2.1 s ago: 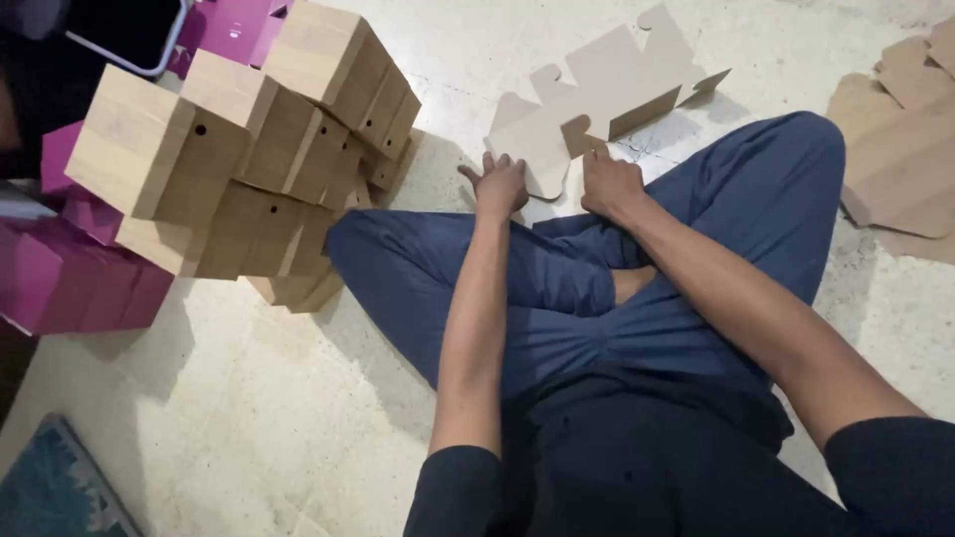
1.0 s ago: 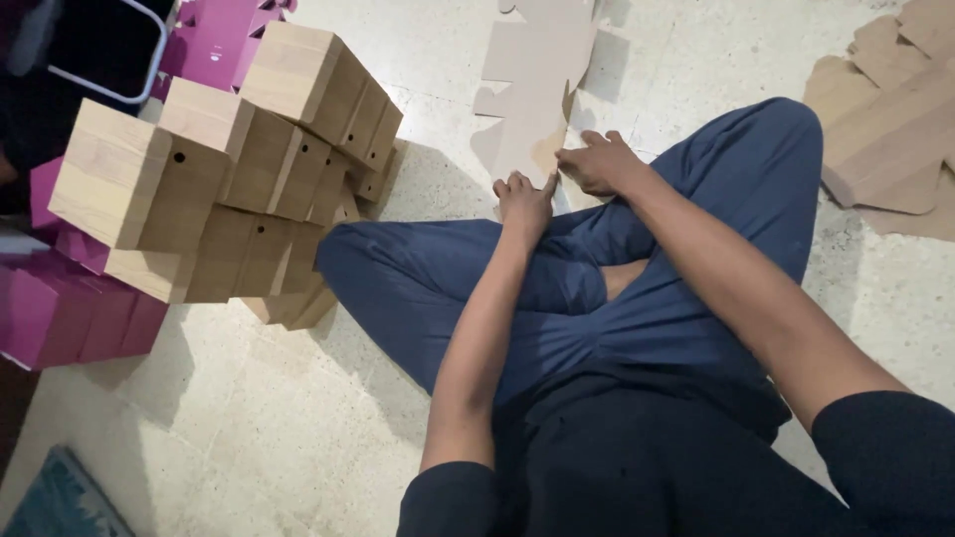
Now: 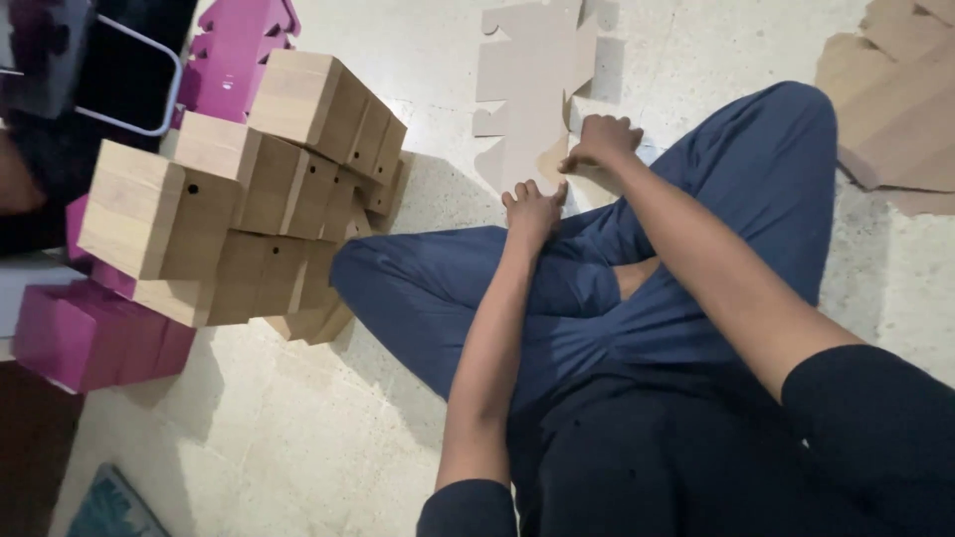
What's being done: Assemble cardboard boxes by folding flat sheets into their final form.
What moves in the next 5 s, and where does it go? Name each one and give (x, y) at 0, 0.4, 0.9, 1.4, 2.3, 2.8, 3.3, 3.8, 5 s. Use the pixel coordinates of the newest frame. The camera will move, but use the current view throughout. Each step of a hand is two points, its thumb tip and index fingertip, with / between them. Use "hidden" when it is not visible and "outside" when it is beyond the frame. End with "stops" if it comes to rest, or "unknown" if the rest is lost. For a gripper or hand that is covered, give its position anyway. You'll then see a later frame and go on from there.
brown cardboard box blank: (534, 90) (542, 82) (508, 113) (497, 107) (501, 109) (502, 111) (524, 128) (516, 128) (513, 130)
left hand: (560, 208)/(565, 187) (553, 201)/(567, 179) (536, 200)/(543, 185) (560, 179)/(539, 168) (558, 184)/(537, 174) (532, 201)/(530, 169) (585, 177)/(584, 135) (542, 164)/(546, 137) (555, 171)/(573, 139)
right hand: (567, 164)/(588, 142) (577, 138)/(595, 128) (588, 134)/(589, 127) (582, 183)/(597, 158) (564, 185)/(593, 145) (578, 182)/(595, 157) (621, 75)/(621, 77) (596, 169)/(569, 118) (602, 177)/(601, 162)

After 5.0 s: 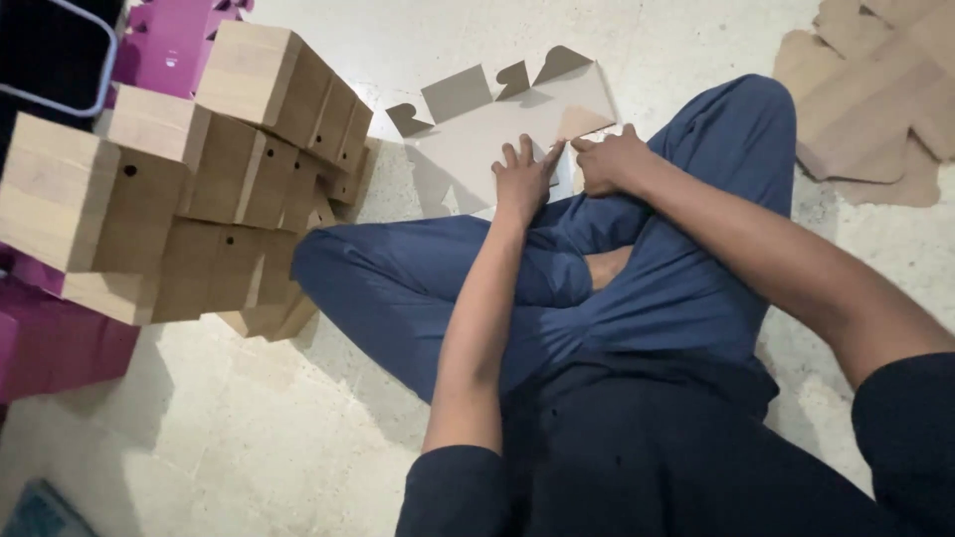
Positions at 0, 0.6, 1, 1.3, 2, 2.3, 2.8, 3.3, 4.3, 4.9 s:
brown cardboard box blank: (500, 131) (505, 131) (505, 130) (502, 131) (515, 119) (519, 118) (517, 121) (530, 121) (558, 99) (549, 92)
left hand: (541, 175)/(560, 144) (540, 179)/(559, 145) (537, 180)/(553, 146) (491, 179)/(497, 157) (512, 184)/(529, 137) (517, 177)/(536, 148) (518, 184)/(536, 151) (481, 178)/(480, 169) (500, 175)/(502, 147) (505, 184)/(524, 151)
right hand: (589, 182)/(586, 167) (595, 166)/(599, 147) (601, 158)/(613, 141) (566, 171)/(557, 129) (558, 125)/(568, 84) (551, 174)/(548, 155) (562, 183)/(567, 157) (569, 179)/(578, 152) (532, 120)/(537, 114) (555, 185)/(536, 150)

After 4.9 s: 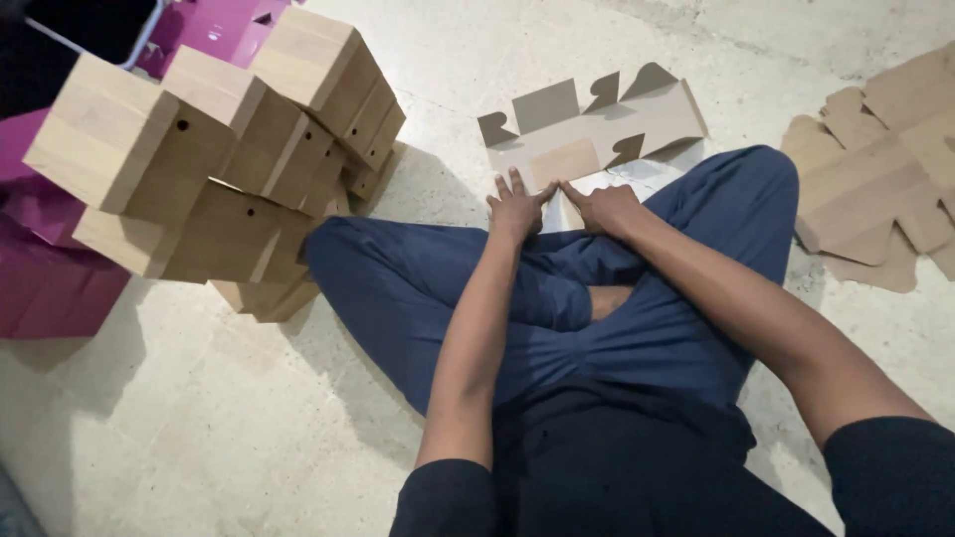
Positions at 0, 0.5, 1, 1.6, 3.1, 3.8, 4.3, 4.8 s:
brown cardboard box blank: (589, 134) (592, 141) (588, 136) (533, 119) (524, 134) (520, 145) (525, 135) (496, 148)
left hand: (532, 213)/(555, 185) (527, 220)/(548, 193) (523, 227)/(539, 197) (546, 226)/(565, 187) (562, 220)/(579, 199) (504, 196)/(480, 178) (531, 207)/(487, 162) (530, 149)/(512, 158)
right hand: (582, 221)/(567, 186) (594, 213)/(590, 183) (600, 204)/(603, 174) (604, 184)/(615, 167) (585, 199)/(588, 185) (560, 200)/(591, 180) (614, 147)/(611, 139) (572, 195)/(563, 185)

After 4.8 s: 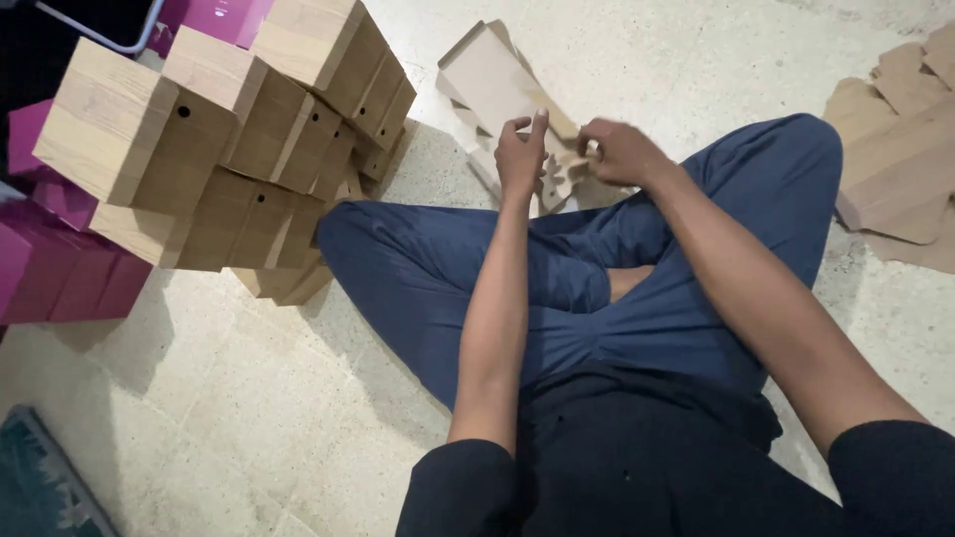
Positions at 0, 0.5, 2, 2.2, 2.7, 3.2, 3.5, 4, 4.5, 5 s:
brown cardboard box blank: (510, 113) (498, 122) (639, 106) (640, 109) (637, 118) (628, 115) (630, 113) (604, 92) (592, 83) (595, 111)
left hand: (545, 112)/(527, 124) (547, 159)/(545, 144) (532, 142)/(528, 121) (532, 139)/(534, 125) (555, 143)/(557, 138) (558, 146)/(561, 143) (562, 143)/(563, 141) (566, 152)/(561, 150) (507, 156)/(529, 102) (557, 181)/(589, 170)
right hand: (590, 161)/(581, 151) (589, 170)/(578, 165) (594, 127)/(601, 130) (601, 132)/(605, 140) (583, 153)/(576, 137) (580, 150)/(579, 146) (591, 142)/(589, 140) (590, 147)/(576, 139) (660, 93)/(638, 82) (629, 174)/(604, 142)

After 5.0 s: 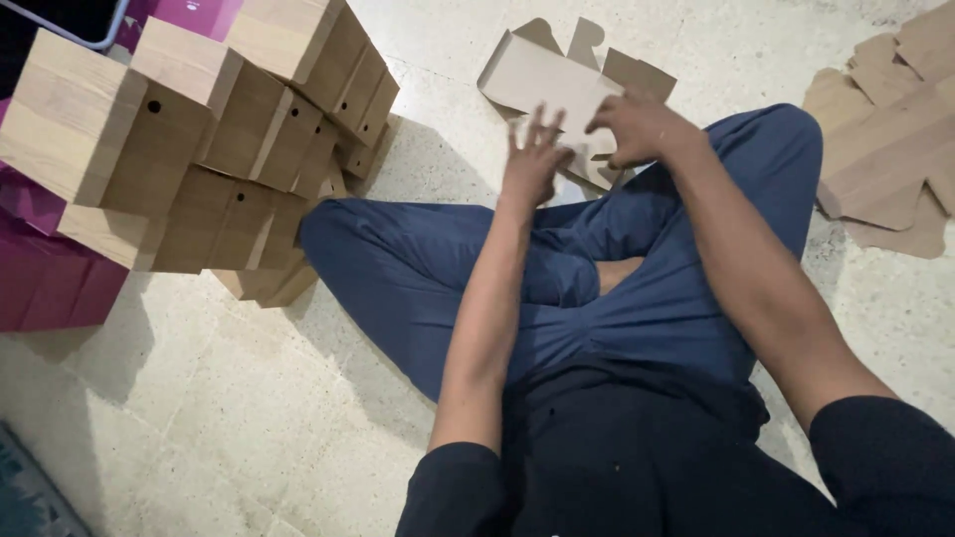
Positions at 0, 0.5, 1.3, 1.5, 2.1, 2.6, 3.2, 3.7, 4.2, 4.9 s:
brown cardboard box blank: (575, 101) (547, 106) (517, 129) (513, 130) (503, 133) (502, 128) (525, 121) (544, 108) (595, 79) (585, 79)
left hand: (539, 173)/(570, 161) (569, 156)/(579, 150) (568, 138)/(557, 141) (563, 138)/(560, 136) (565, 133)/(568, 128) (537, 133)/(552, 120) (492, 121)/(487, 92) (480, 162)/(483, 162) (544, 177)/(570, 181) (504, 96)/(518, 102)
right hand: (610, 164)/(584, 132) (638, 138)/(626, 136) (609, 119)/(601, 112) (607, 117)/(601, 111) (591, 130)/(587, 128) (587, 125)/(581, 127) (581, 122)/(590, 128) (583, 95)/(606, 68) (576, 148)/(577, 123) (609, 110)/(592, 105)

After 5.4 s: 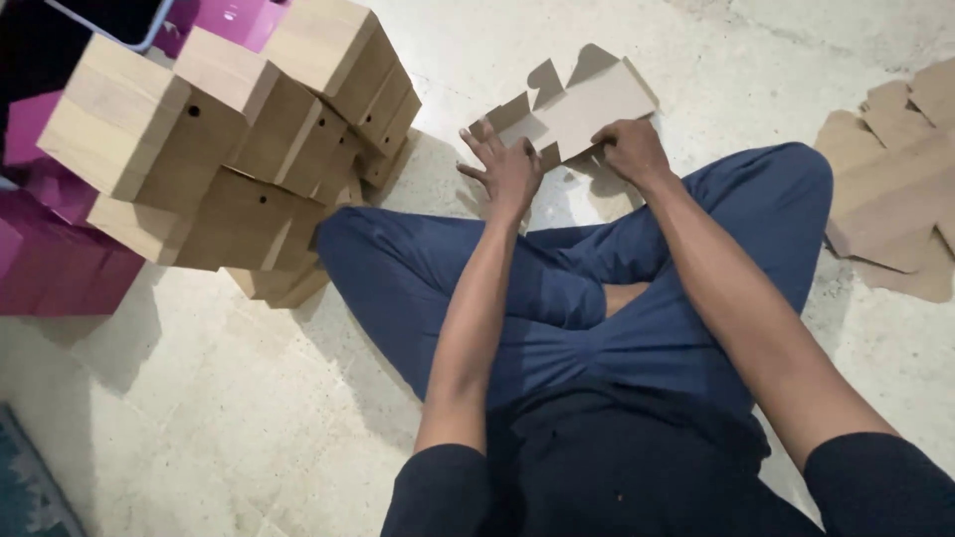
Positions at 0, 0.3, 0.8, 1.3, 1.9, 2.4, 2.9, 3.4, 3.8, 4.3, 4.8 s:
brown cardboard box blank: (564, 119) (561, 119) (560, 123) (567, 116) (570, 116) (577, 109) (581, 106) (592, 98) (582, 154) (573, 147) (570, 152)
left hand: (540, 158)/(530, 155) (528, 151)/(514, 154) (522, 162)/(520, 165) (525, 158)/(523, 163) (537, 154)/(532, 158) (540, 167)/(544, 156) (549, 158)/(552, 149) (584, 157)/(579, 126) (554, 175)/(572, 147) (564, 162)/(554, 151) (562, 149)/(545, 140)
right hand: (608, 142)/(596, 138) (596, 149)/(588, 146) (584, 152)/(579, 149) (567, 151)/(579, 146) (557, 151)/(571, 155) (559, 148)/(570, 153) (556, 149)/(561, 150) (631, 137)/(624, 120) (630, 155)/(608, 137) (583, 153)/(588, 150) (596, 170)/(591, 166)

